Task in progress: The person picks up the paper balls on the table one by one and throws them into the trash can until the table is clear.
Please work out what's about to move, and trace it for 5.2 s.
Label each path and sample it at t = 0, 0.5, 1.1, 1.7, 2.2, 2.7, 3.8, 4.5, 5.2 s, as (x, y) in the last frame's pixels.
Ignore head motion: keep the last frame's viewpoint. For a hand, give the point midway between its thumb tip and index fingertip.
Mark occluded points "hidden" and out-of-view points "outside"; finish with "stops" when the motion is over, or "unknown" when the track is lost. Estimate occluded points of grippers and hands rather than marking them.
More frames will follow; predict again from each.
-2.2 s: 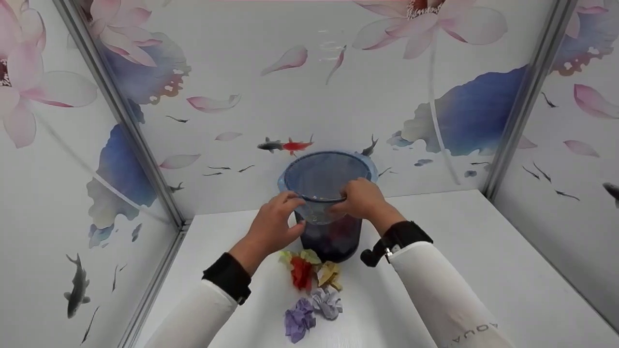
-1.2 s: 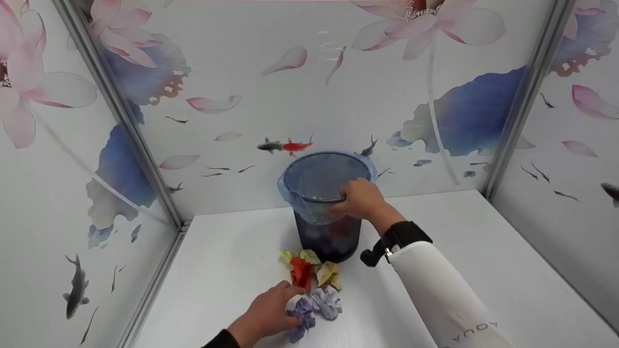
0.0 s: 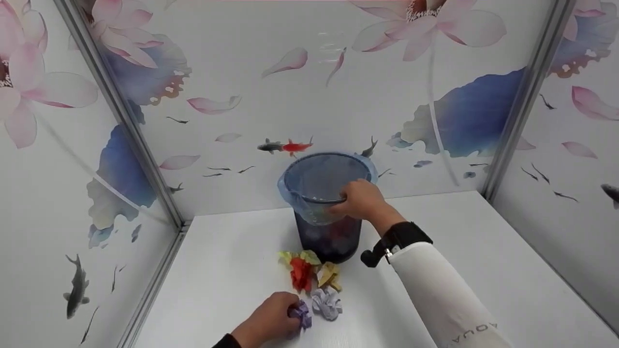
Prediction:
purple paper ball: (300, 314) (293, 292) (295, 217) (319, 174) (318, 178) (327, 193) hidden hidden hidden
pale lavender-white paper ball: (327, 304) (327, 304) (327, 304) (327, 304) (327, 304) (327, 304) (331, 305) (334, 314) (333, 319)
left hand: (304, 317) (300, 294) (299, 224) (323, 180) (324, 185) (324, 188) (336, 301) (337, 311) (336, 314)

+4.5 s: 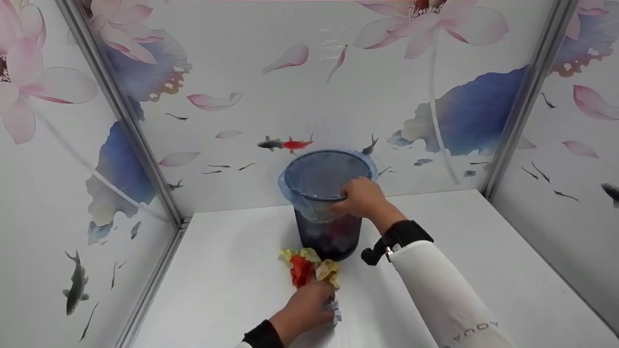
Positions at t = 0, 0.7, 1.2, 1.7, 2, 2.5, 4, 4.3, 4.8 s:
pale lavender-white paper ball: (334, 311) (332, 316) (334, 316) (335, 314) (328, 293) (310, 244) (322, 174) (324, 175) (331, 195)
left hand: (336, 309) (335, 311) (337, 311) (338, 308) (334, 294) (312, 243) (325, 174) (327, 176) (314, 187)

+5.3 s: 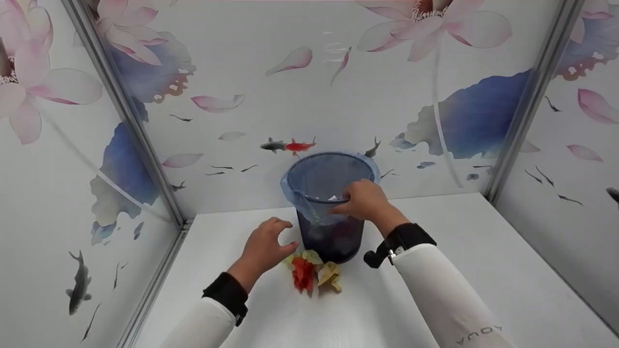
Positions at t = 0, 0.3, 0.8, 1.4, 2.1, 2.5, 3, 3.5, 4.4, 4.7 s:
red paper ball: (304, 276) (304, 276) (305, 276) (309, 280) (310, 292) (306, 290) (305, 287) (299, 250) (302, 178) (313, 170)
left hand: (301, 234) (307, 258) (312, 279) (318, 283) (316, 295) (309, 294) (310, 291) (308, 255) (308, 184) (319, 178)

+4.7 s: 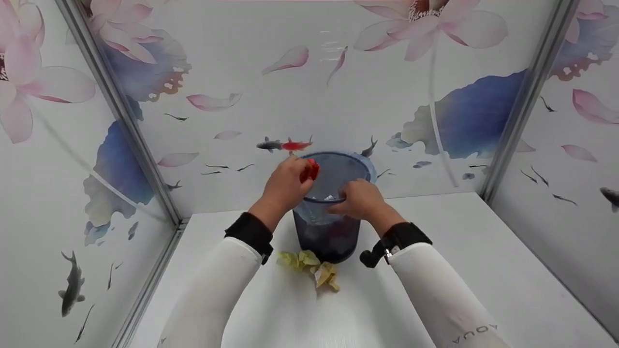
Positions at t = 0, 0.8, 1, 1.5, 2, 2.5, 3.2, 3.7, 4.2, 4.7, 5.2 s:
red paper ball: (309, 170) (317, 174) (317, 175) (301, 192) stops
yellow-green paper ball: (299, 260) (299, 260) (299, 260) (299, 260) (299, 260) (305, 259) (307, 266) (308, 277) stops
left hand: (315, 177) (321, 179) (322, 179) (317, 190) (301, 220) (306, 252) (309, 269) (305, 276) (302, 277) stops

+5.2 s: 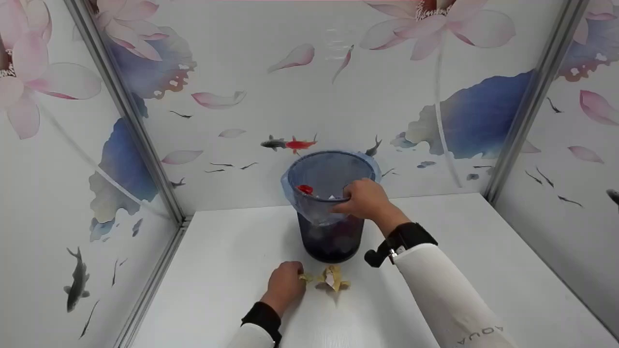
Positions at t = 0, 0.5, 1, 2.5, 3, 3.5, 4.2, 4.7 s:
yellow-green paper ball: (309, 278) (307, 279) (297, 232) (325, 174) (326, 186) (333, 195) stops
left hand: (305, 279) (305, 278) (299, 234) (328, 175) (328, 179) (323, 209) (338, 265) (340, 279)

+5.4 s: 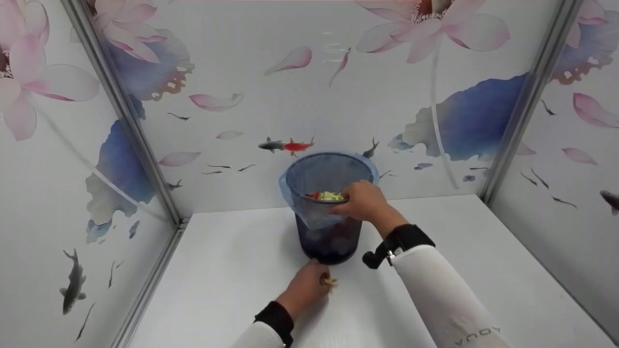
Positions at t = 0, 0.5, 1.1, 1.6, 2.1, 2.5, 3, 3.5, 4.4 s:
golden yellow paper ball: (328, 281) (325, 283) (302, 252) (288, 204) (300, 175) (321, 169) (328, 179) (333, 188) (333, 188)
left hand: (332, 283) (328, 285) (308, 255) (293, 210) (306, 179) (325, 174) (332, 175) (322, 197) (318, 200)

